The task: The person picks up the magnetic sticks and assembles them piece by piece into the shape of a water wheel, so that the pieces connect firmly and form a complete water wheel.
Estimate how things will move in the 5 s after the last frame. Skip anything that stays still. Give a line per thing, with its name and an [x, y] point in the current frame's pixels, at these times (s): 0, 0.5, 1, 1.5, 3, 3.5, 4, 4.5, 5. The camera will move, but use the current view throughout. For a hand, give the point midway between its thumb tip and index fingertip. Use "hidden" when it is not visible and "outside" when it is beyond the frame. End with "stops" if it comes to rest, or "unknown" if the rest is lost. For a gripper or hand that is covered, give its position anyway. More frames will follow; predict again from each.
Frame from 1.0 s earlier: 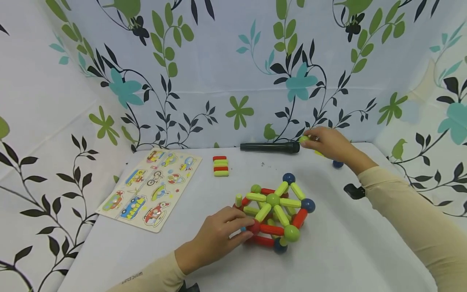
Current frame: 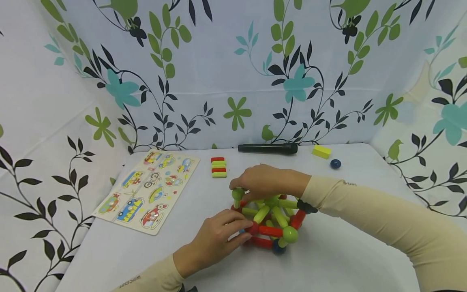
yellow-green magnetic stick: [219, 175] [219, 175] [219, 175] [224, 175] [243, 206] stops
left hand: [248, 231] [249, 231] [227, 191] [216, 178] [240, 207] stops
right hand: [234, 198] [235, 197] [273, 183] [294, 188] [299, 208] [297, 209] [257, 222] [236, 212] [237, 211]

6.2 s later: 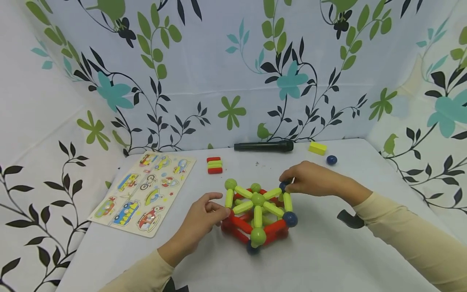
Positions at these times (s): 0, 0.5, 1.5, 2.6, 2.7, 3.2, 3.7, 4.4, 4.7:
magnetic water wheel assembly: [258, 213] [242, 218] [237, 225] stops
yellow-green magnetic stick: [229, 199] [220, 192] stops
red magnetic stick: [215, 170] [215, 170] [215, 170] [236, 176] [239, 175] [263, 200] stops
left hand: [224, 202] [206, 196] [206, 199] [216, 220] stops
right hand: [279, 187] [270, 218] [216, 169] [236, 178] [240, 179] [260, 202] [259, 205] [245, 174] [219, 172]

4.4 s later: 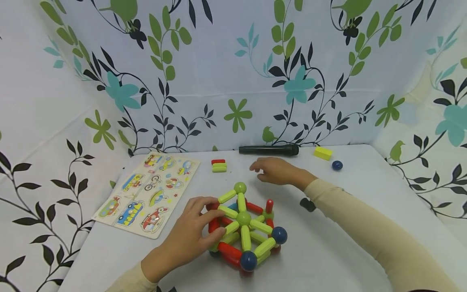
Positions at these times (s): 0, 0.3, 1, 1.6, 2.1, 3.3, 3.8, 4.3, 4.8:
dark blue magnetic ball: [337, 165] [337, 165] [337, 165] [337, 165] [337, 165] [339, 166] [312, 164] [270, 197] [269, 198]
yellow-green magnetic stick: [219, 170] [219, 170] [237, 177] [263, 195] [255, 211] stops
right hand: [250, 177] [224, 174] [235, 179] [256, 198] [250, 214] [335, 168] [306, 165] [266, 198] [261, 201]

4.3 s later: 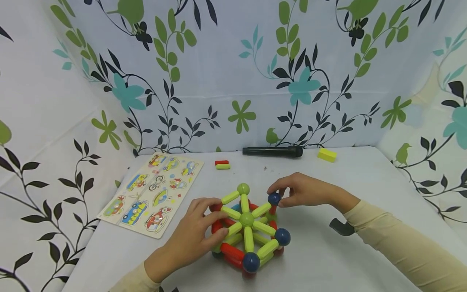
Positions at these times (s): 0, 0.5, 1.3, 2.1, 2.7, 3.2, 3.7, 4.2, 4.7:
yellow-green magnetic stick: [223, 166] [223, 166] [223, 166] [229, 167] [251, 173] [257, 192] stops
right hand: [269, 200] [265, 203] [247, 171] [230, 171] [250, 178] [254, 194] [253, 196] [224, 167] [224, 168]

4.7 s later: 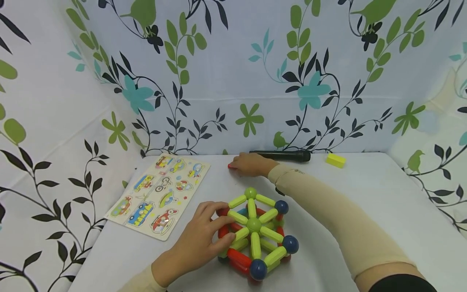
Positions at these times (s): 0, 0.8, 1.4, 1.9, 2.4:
red magnetic stick: [232, 166] [275, 172] [292, 223] [289, 222] [287, 223]
right hand: [231, 171] [267, 172] [283, 216] stops

